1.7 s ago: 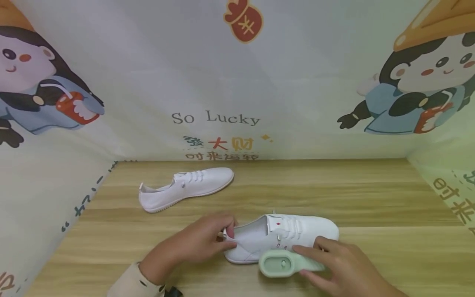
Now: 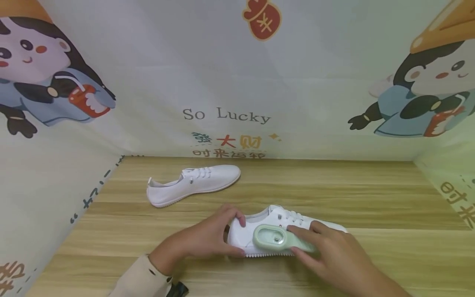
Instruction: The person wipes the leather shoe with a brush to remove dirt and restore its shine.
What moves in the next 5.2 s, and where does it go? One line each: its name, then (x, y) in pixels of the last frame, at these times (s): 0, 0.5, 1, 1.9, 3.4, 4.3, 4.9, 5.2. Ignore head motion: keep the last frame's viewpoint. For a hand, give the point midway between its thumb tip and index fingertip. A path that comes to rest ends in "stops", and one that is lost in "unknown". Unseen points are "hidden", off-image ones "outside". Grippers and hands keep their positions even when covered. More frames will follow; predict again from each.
light green shoe brush: (285, 240) (266, 240) (276, 239) (283, 242) (304, 241) (266, 239) (288, 243) (300, 245)
right hand: (279, 233) (261, 232) (270, 234) (276, 235) (297, 234) (263, 233) (281, 236) (290, 238)

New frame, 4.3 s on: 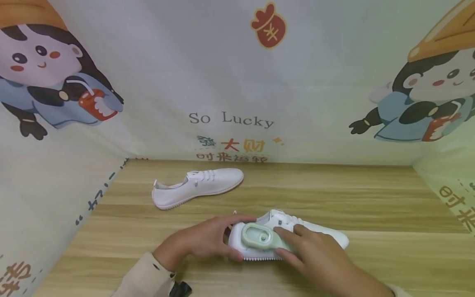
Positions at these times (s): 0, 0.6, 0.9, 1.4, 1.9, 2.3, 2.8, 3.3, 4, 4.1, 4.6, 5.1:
light green shoe brush: (270, 240) (292, 244) (303, 245) (278, 246) (269, 248) (285, 248) (303, 250) (298, 246) (277, 245) (281, 245) (301, 246) (319, 245)
right hand: (267, 234) (285, 237) (294, 239) (272, 239) (263, 239) (278, 240) (296, 243) (291, 239) (271, 237) (274, 238) (294, 239) (310, 240)

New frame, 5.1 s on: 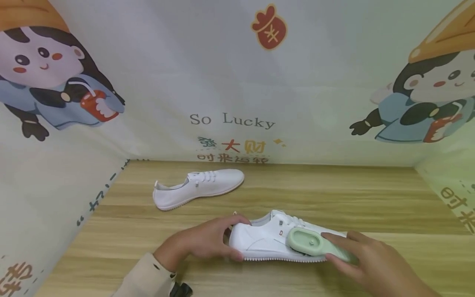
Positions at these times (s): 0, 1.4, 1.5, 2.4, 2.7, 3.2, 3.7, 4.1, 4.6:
light green shoe brush: (320, 246) (288, 240) (293, 240) (314, 245) (303, 245) (272, 241) (266, 241) (293, 242) (317, 247)
right hand: (311, 242) (281, 233) (287, 235) (306, 239) (296, 237) (267, 235) (261, 234) (286, 237) (309, 242)

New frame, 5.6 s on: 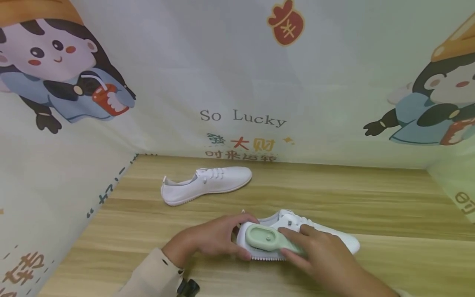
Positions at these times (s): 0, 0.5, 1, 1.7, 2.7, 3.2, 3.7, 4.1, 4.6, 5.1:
light green shoe brush: (275, 241) (284, 243) (312, 247) (291, 244) (294, 246) (318, 251) (309, 250) (287, 244) (284, 245) (310, 249)
right hand: (271, 235) (277, 236) (304, 241) (285, 237) (287, 240) (311, 247) (301, 245) (282, 238) (278, 238) (302, 243)

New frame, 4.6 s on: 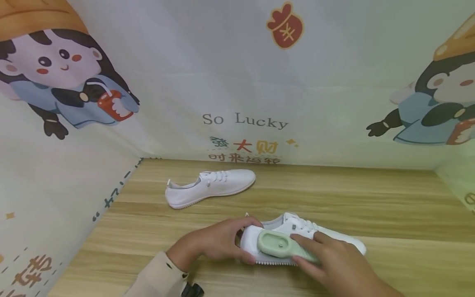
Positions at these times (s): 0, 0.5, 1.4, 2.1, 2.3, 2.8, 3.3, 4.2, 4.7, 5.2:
light green shoe brush: (288, 247) (314, 251) (336, 241) (333, 245) (334, 244) (336, 243) (339, 236) (333, 244) (338, 239) (341, 240)
left hand: (253, 239) (251, 241) (247, 240) (253, 230) (253, 224) (246, 227) stops
right hand: (282, 240) (306, 245) (326, 236) (324, 241) (324, 241) (327, 239) (328, 233) (325, 241) (330, 237) (334, 237)

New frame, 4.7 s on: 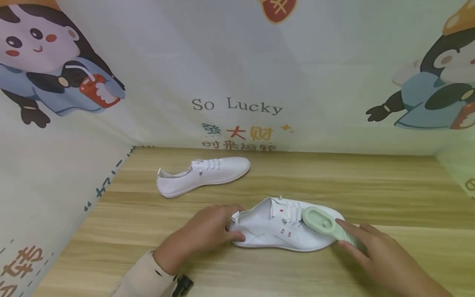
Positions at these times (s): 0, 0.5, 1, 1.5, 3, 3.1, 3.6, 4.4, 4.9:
light green shoe brush: (332, 229) (336, 230) (334, 225) (338, 224) (356, 222) (358, 223) (340, 228) (355, 222) (352, 232)
right hand: (325, 227) (329, 227) (326, 225) (331, 223) (349, 223) (350, 223) (334, 230) (346, 225) (345, 238)

